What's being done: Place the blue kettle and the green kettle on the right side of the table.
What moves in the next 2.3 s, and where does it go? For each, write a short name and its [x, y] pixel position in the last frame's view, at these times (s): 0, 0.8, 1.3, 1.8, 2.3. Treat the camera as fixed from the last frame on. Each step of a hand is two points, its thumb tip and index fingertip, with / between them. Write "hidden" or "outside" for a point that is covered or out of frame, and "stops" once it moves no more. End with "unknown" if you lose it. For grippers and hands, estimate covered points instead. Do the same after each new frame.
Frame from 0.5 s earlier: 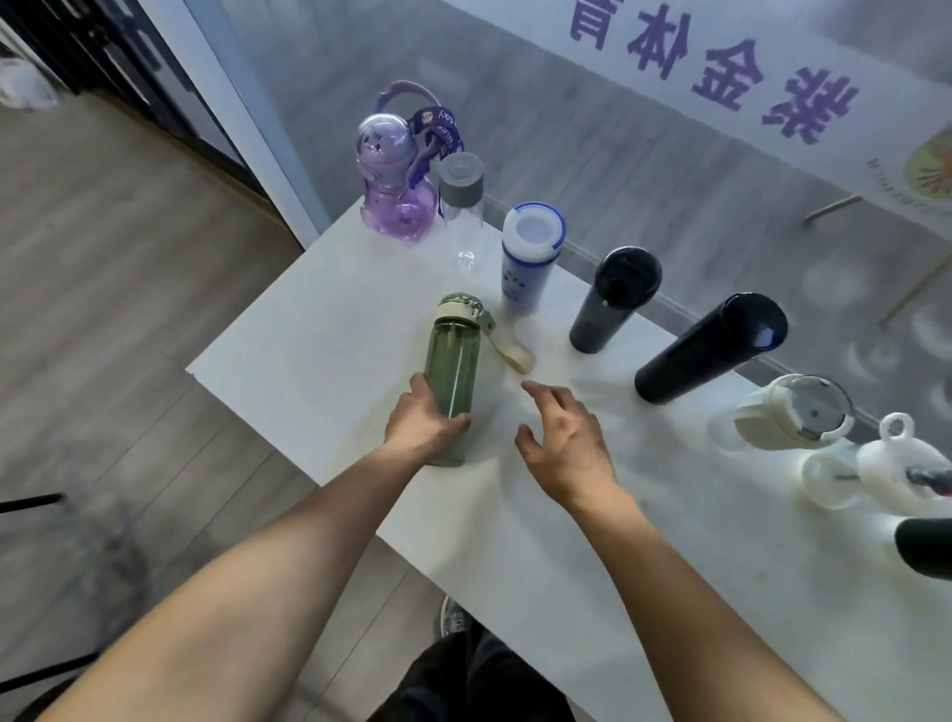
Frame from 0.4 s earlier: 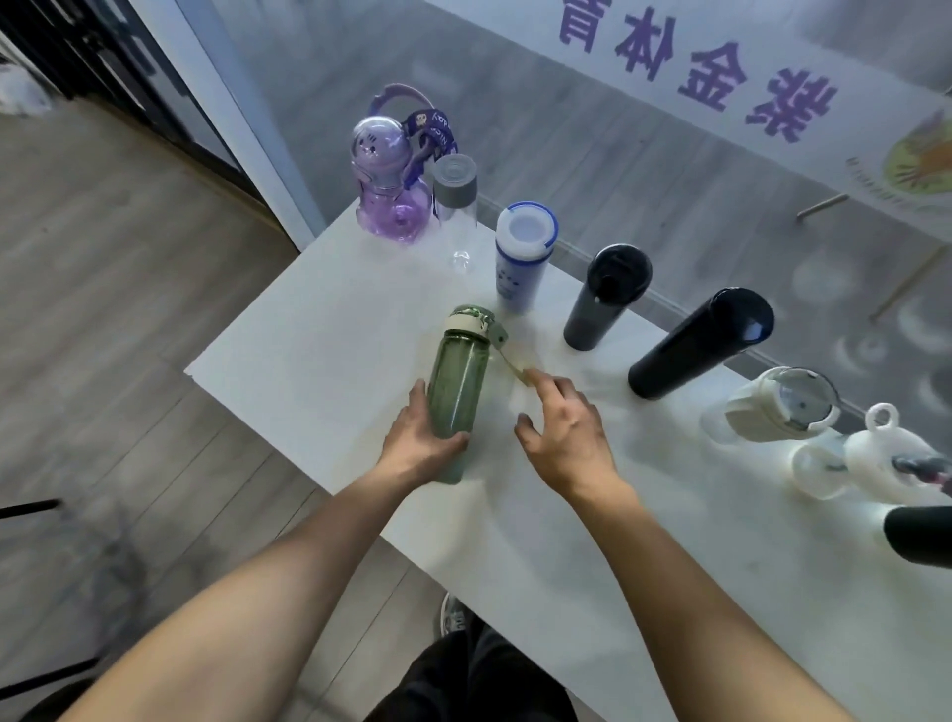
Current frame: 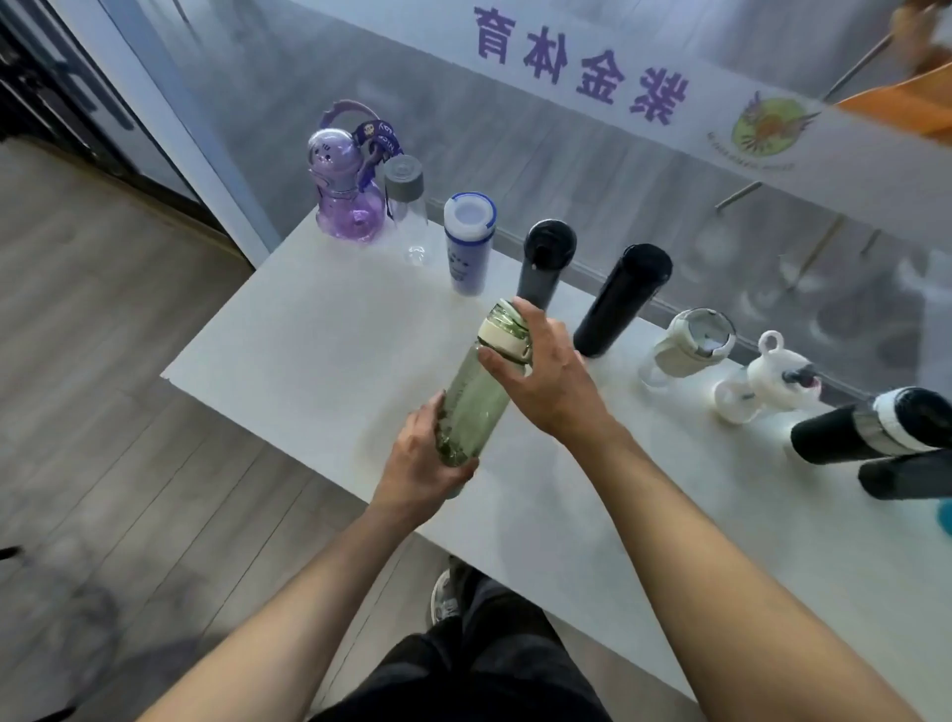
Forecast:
green translucent water bottle: [479, 390] [796, 553] outside outside outside
left hand: [477, 464]/[443, 394] [674, 546]/[697, 494] [915, 627]/[932, 585] outside outside
right hand: [485, 350]/[514, 303] [787, 539]/[856, 486] outside outside outside

